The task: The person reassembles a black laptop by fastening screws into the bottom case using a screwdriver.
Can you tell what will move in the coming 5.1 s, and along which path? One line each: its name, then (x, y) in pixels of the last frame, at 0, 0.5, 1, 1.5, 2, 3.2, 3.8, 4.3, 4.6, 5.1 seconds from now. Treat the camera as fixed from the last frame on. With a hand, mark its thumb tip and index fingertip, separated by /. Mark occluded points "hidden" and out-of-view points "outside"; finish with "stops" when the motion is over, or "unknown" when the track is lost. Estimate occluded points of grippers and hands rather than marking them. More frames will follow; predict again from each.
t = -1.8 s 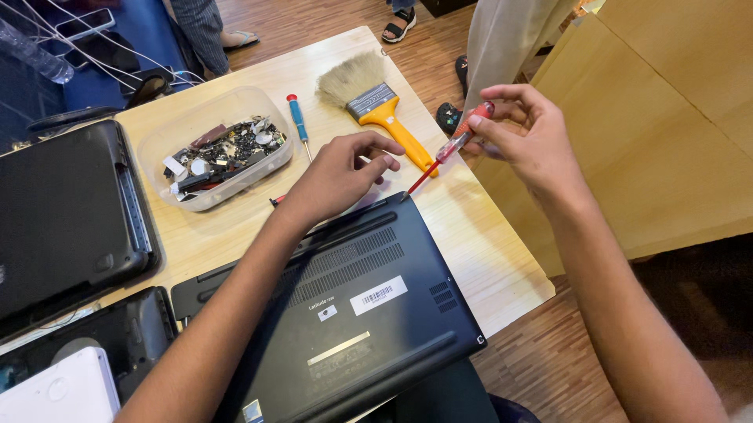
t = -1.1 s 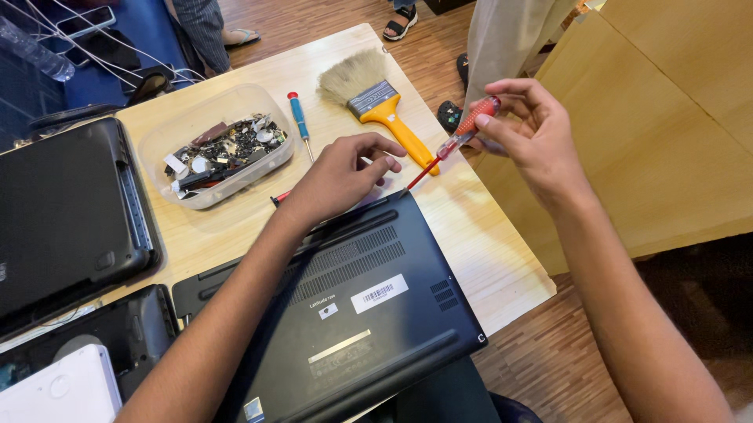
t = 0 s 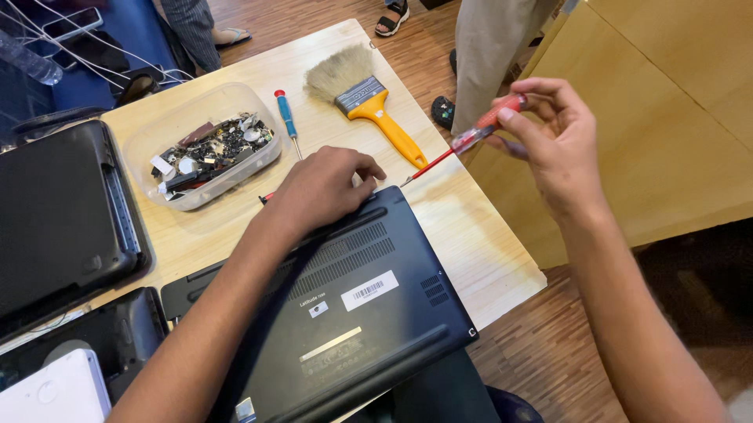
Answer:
red screwdriver with clear textured handle: (469, 137) (448, 144) (450, 146) (449, 148) (447, 156) (464, 108) (524, 200) (512, 245) (505, 249) (496, 249)
left hand: (370, 188)/(382, 188) (369, 192)/(378, 184) (371, 191)/(380, 183) (381, 198)/(392, 191) (381, 197)/(394, 189) (390, 196)/(400, 189) (389, 193)/(390, 199) (390, 195)/(390, 197) (394, 192)/(392, 194) (386, 181)/(391, 191)
right hand: (504, 118)/(517, 99) (472, 129)/(484, 110) (476, 131)/(487, 110) (478, 135)/(486, 117) (478, 147)/(481, 134) (517, 128)/(526, 117) (571, 194)/(585, 176) (549, 248)/(561, 221) (538, 258)/(551, 226) (510, 249)/(522, 211)

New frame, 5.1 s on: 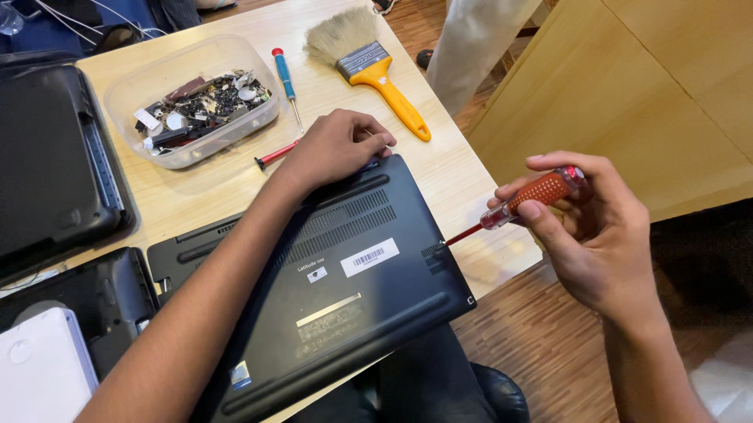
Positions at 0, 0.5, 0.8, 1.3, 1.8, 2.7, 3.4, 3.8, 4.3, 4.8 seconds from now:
red screwdriver with clear textured handle: (507, 211) (500, 210) (484, 239) (496, 208) (473, 188) (486, 194) (493, 200) (489, 203) (481, 198) (482, 202)
left hand: (390, 146)/(394, 157) (385, 146)/(395, 154) (428, 144)/(445, 148) (509, 239)/(562, 235) (501, 201)/(471, 180) (507, 208)/(498, 177) (526, 202)/(542, 183) (506, 214)/(507, 201) (509, 187)/(545, 135) (508, 198)/(513, 175)
right hand: (521, 211)/(536, 173) (512, 217)/(522, 171) (487, 259)/(488, 226) (483, 251)/(505, 193) (454, 238)/(492, 172) (477, 217)/(525, 129) (478, 216)/(537, 140) (477, 236)/(531, 117) (494, 213)/(556, 107) (470, 221)/(539, 94)

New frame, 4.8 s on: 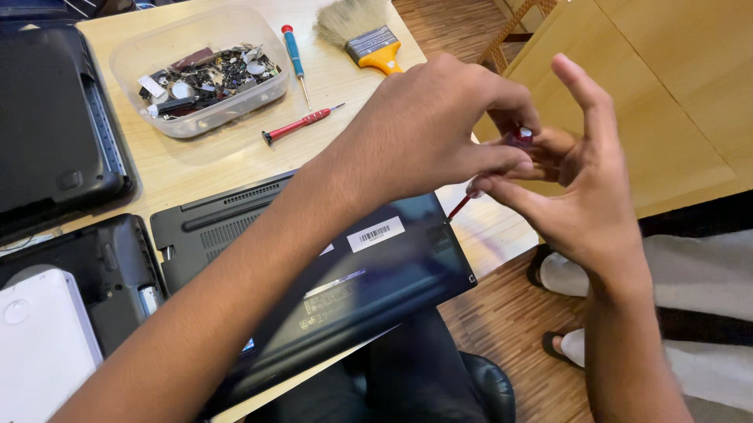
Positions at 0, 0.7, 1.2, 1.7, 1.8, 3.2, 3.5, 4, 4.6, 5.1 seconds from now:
left hand: (524, 166)/(530, 144) (522, 173)/(550, 151) (520, 172)/(544, 148) (510, 162)/(525, 148) (521, 174)/(520, 140) (521, 176)/(539, 131) (521, 172)/(530, 147) (533, 174)/(560, 125) (507, 146)/(516, 137) (488, 150)/(506, 144)
right hand: (483, 191)/(557, 68) (489, 195)/(547, 88) (508, 186)/(560, 90) (499, 191)/(556, 87) (500, 183)/(559, 88) (498, 197)/(544, 106) (491, 203)/(548, 94) (492, 192)/(528, 116) (515, 166)/(526, 137) (509, 172)/(523, 143)

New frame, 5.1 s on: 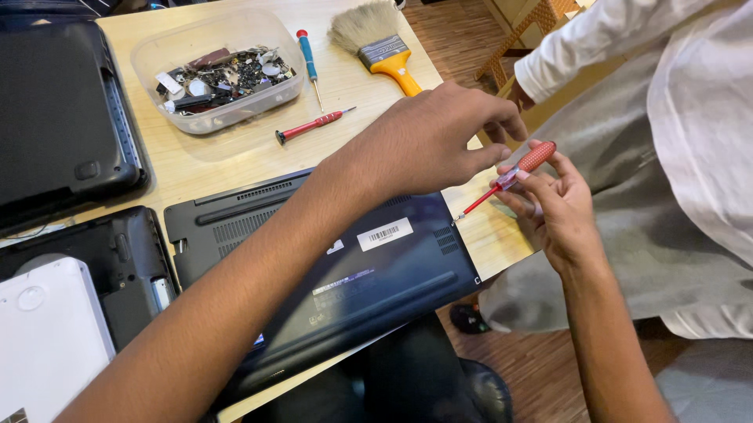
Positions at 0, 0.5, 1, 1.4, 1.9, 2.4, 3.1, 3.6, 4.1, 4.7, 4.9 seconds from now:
red screwdriver with clear textured handle: (508, 179) (501, 184) (510, 182) (508, 183) (504, 186) (532, 177) (541, 174) (545, 174) (541, 176) (561, 178) (547, 171)
left hand: (502, 155)/(519, 150) (502, 154)/(515, 148) (488, 158)/(502, 151) (488, 156)/(500, 148) (482, 158)/(499, 150) (459, 221)/(473, 204) (452, 212)/(453, 218) (451, 219)/(451, 218) (422, 233)/(438, 204) (425, 196)/(436, 194) (423, 195)/(436, 191)
right hand: (516, 179)/(529, 151) (514, 186)/(517, 167) (522, 182)/(533, 161) (517, 184)/(530, 159) (516, 187)/(524, 166) (548, 178)/(551, 171) (560, 179)/(564, 173) (562, 181)/(566, 175) (559, 182)/(569, 174) (573, 180)/(606, 160) (552, 172)/(593, 146)

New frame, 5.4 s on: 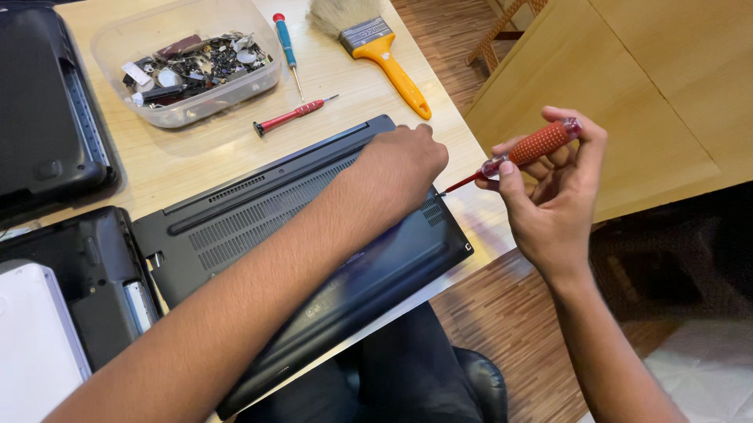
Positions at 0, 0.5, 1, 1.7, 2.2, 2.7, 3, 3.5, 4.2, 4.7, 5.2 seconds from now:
red screwdriver with clear textured handle: (508, 159) (509, 156) (501, 160) (506, 159) (506, 160) (494, 159) (493, 124) (501, 136) (479, 132) (481, 138) (477, 125)
left hand: (417, 184)/(429, 174) (416, 187)/(431, 174) (420, 187)/(433, 174) (418, 190)/(434, 172) (419, 190)/(431, 174) (421, 180)/(433, 175) (497, 120)/(555, 91) (522, 153)/(564, 111) (502, 120)/(534, 107) (500, 141)/(505, 126) (488, 133)/(522, 112)
right hand: (505, 165)/(548, 128) (507, 161)/(552, 123) (497, 171)/(538, 125) (503, 165)/(545, 126) (502, 168)/(545, 125) (484, 170)/(526, 125) (476, 160)/(496, 130) (487, 163)/(509, 101) (475, 166)/(551, 56) (464, 179)/(519, 78) (465, 160)/(502, 99)

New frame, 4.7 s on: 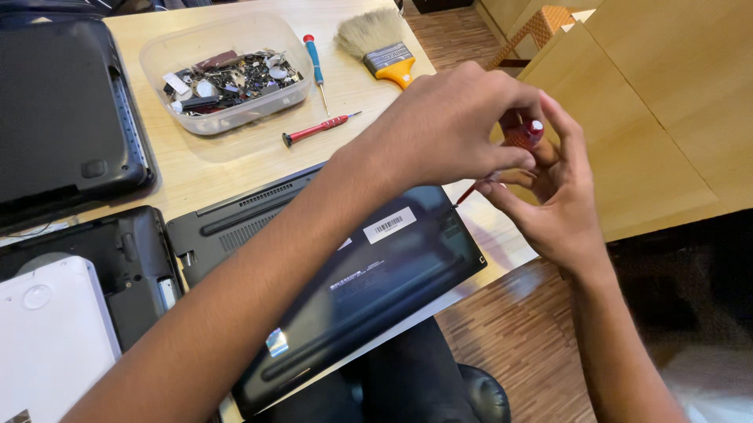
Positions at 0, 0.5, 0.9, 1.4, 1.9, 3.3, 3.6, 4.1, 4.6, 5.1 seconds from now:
red screwdriver with clear textured handle: (504, 159) (499, 147) (498, 154) (519, 149) (526, 170) (513, 185) (511, 185) (519, 186) (511, 191) (515, 193)
left hand: (523, 162)/(528, 149) (511, 154)/(543, 137) (512, 152)/(517, 128) (525, 168)/(544, 109) (517, 123)/(535, 96) (502, 141)/(520, 126) (503, 143)/(518, 128) (493, 145)/(510, 135) (488, 150)/(503, 140) (486, 153)/(500, 143)
right hand: (485, 196)/(540, 107) (485, 178)/(522, 125) (485, 181)/(522, 119) (486, 178)/(518, 129) (517, 172)/(535, 161) (510, 186)/(524, 180) (510, 186)/(523, 180) (523, 199)/(531, 182) (511, 205)/(522, 185) (516, 194)/(524, 191)

